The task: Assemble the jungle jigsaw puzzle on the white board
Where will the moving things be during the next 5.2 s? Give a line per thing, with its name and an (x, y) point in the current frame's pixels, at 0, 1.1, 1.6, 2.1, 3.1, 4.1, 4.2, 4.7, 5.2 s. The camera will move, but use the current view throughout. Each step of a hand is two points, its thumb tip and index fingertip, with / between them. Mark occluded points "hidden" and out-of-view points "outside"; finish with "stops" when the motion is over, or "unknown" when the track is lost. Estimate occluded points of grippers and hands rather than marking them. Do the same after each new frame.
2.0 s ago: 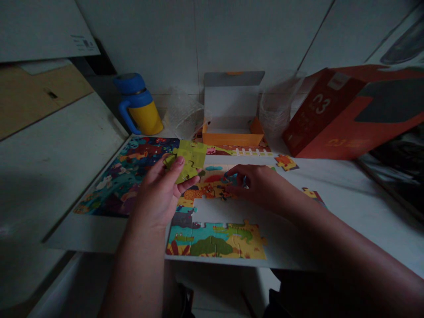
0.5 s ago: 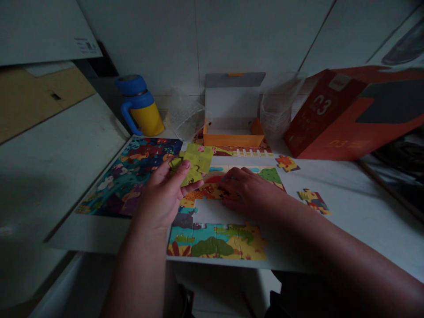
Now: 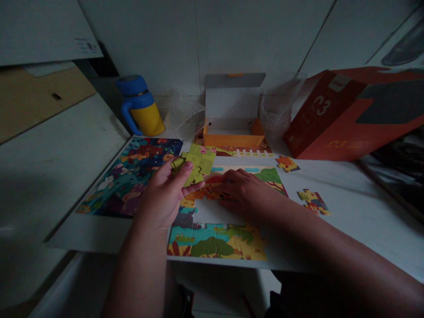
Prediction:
stack of jigsaw pieces: (197, 164) (221, 189) (217, 180) (211, 181) (204, 169) stops
blue and yellow elephant jigsaw piece: (229, 191) hidden hidden hidden (242, 189) stops
light blue and green jigsaw piece: hidden hidden (217, 174) (230, 177) (258, 175) (264, 174) (265, 175) (262, 183) (260, 188)
left hand: (195, 163)/(192, 160) (223, 198)/(235, 176) (217, 186)/(214, 167) (221, 186)/(216, 175) (208, 174)/(199, 162) (212, 176)/(203, 164) (211, 175)/(202, 163) stops
right hand: (223, 201)/(213, 194) (227, 176)/(219, 177) (223, 183)/(220, 167) (221, 184)/(218, 169) (259, 175)/(259, 172) (274, 174)/(278, 172) (275, 180)/(279, 177) (269, 195)/(265, 187) (266, 196)/(261, 185)

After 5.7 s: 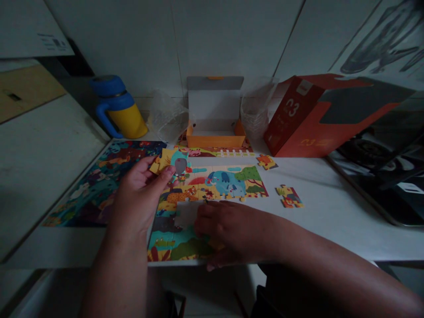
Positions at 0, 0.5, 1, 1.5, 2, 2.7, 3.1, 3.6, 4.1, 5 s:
stack of jigsaw pieces: (171, 163) (168, 164) (154, 158) (176, 170) (188, 180) (166, 168) (168, 168) stops
joined jigsaw section with crocodile pond: (193, 245) (196, 222) stops
teal and grey hippo jigsaw piece: (178, 163) (176, 162) (161, 156) (185, 171) (200, 181) (194, 190) (191, 194) (188, 197) stops
left hand: (176, 167)/(167, 159) (174, 166)/(164, 159) (159, 161)/(149, 153) (181, 174)/(174, 164) (196, 189)/(191, 172) (175, 172)/(166, 164) stops
right hand: (208, 271)/(200, 241) (208, 198)/(208, 191) (207, 187)/(208, 183) (208, 176)/(206, 173) (204, 180)/(209, 173) (199, 192)/(204, 190) (202, 192)/(204, 197) (198, 197)/(201, 202) (197, 199)/(200, 195) (193, 210)/(179, 206)

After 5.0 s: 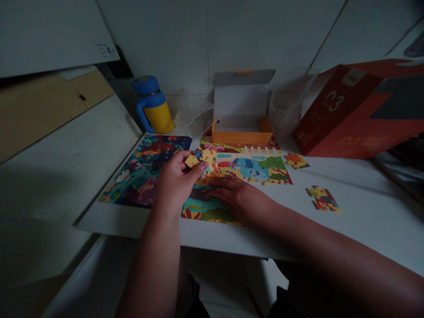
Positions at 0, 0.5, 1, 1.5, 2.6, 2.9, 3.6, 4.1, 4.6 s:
stack of jigsaw pieces: (201, 160) (205, 164) (220, 178) (222, 178) (207, 159) stops
yellow jigsaw piece with dark monkey: (199, 156) (205, 161) (223, 177) (228, 180) (231, 182) (231, 183) (231, 185) (232, 188) (232, 189)
left hand: (208, 163)/(199, 156) (216, 170)/(209, 162) (232, 191)/(226, 175) (228, 182)/(224, 170) (205, 158)/(200, 156) stops
right hand: (220, 200)/(206, 196) (230, 178)/(226, 174) (228, 178)/(228, 168) (230, 199)/(224, 169) (236, 185)/(233, 181) (235, 188)/(233, 181) (232, 190)/(232, 185) (231, 196)/(227, 184) (227, 198)/(222, 186)

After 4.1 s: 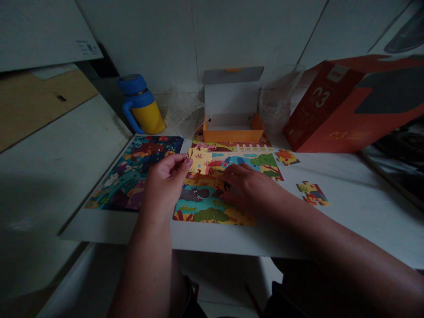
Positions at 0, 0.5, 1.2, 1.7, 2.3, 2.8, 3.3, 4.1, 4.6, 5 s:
stack of jigsaw pieces: (199, 161) (199, 161) (207, 167) (217, 174) (203, 166) (203, 166) (203, 166) (205, 166) (219, 172) (213, 168)
yellow jigsaw piece with small plant marks: (199, 160) (200, 160) (207, 166) (217, 174) (243, 183) (240, 183) (239, 186) stops
red lion head jigsaw piece: hidden hidden hidden hidden (204, 166) (204, 166) (204, 166) (206, 167) (220, 171) (233, 157)
left hand: (195, 160)/(191, 157) (194, 160)/(191, 157) (203, 165)/(200, 163) (216, 174)/(207, 170) (202, 164)/(193, 162) (202, 165)/(194, 162) (203, 165)/(194, 163) (205, 166)/(196, 163) (218, 175)/(208, 170) (213, 171)/(203, 166)
right hand: (223, 196)/(219, 184) (219, 198)/(214, 186) (226, 178)/(223, 179) (224, 175)/(232, 168) (243, 180)/(241, 176) (242, 182)/(235, 176) (239, 190)/(235, 180) (242, 189)/(235, 191) (225, 178)/(233, 174) (244, 158)/(250, 160)

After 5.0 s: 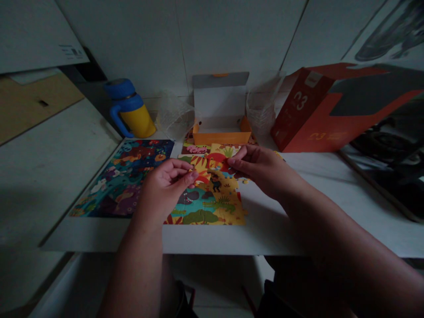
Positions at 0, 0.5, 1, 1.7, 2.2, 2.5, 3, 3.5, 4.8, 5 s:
red lion head jigsaw piece: (219, 160) (250, 183) (248, 190) stops
jigsaw piece with red lion body and grass: (200, 170) (197, 169) (197, 167) (214, 174) (263, 176) (262, 181) (261, 182) (262, 183) (273, 212) (269, 217)
left hand: (200, 173)/(191, 169) (196, 170)/(189, 167) (195, 170)/(187, 166) (209, 179)/(205, 173) (230, 193)/(230, 184) (222, 192)/(224, 192) stops
right hand: (228, 161)/(235, 162) (256, 179)/(252, 176) (254, 186)/(254, 182) (248, 175)/(251, 176) (269, 168)/(265, 166) (271, 174)/(266, 173) (271, 177)/(266, 175) (271, 177)/(267, 175) (282, 211)/(288, 216) (280, 217)/(286, 223)

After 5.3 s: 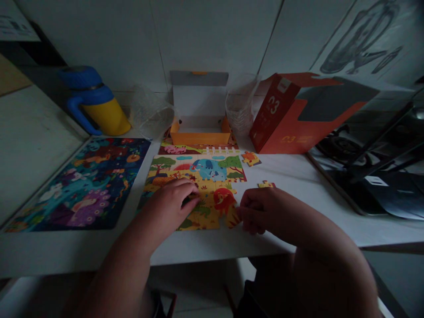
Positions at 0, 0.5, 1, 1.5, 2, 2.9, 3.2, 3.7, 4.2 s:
yellow, red and purple jigsaw piece: (266, 185) (266, 185) (266, 185) (266, 185) (266, 185) (273, 188) (272, 188) (269, 185) (250, 192)
right hand: (236, 212)/(244, 222) (236, 216)/(253, 237) (233, 214)/(249, 233) (231, 210)/(247, 226) (229, 227)/(223, 203) (267, 193)/(275, 186) (270, 196)/(270, 190) (271, 181)/(265, 186) (248, 188)/(246, 182)

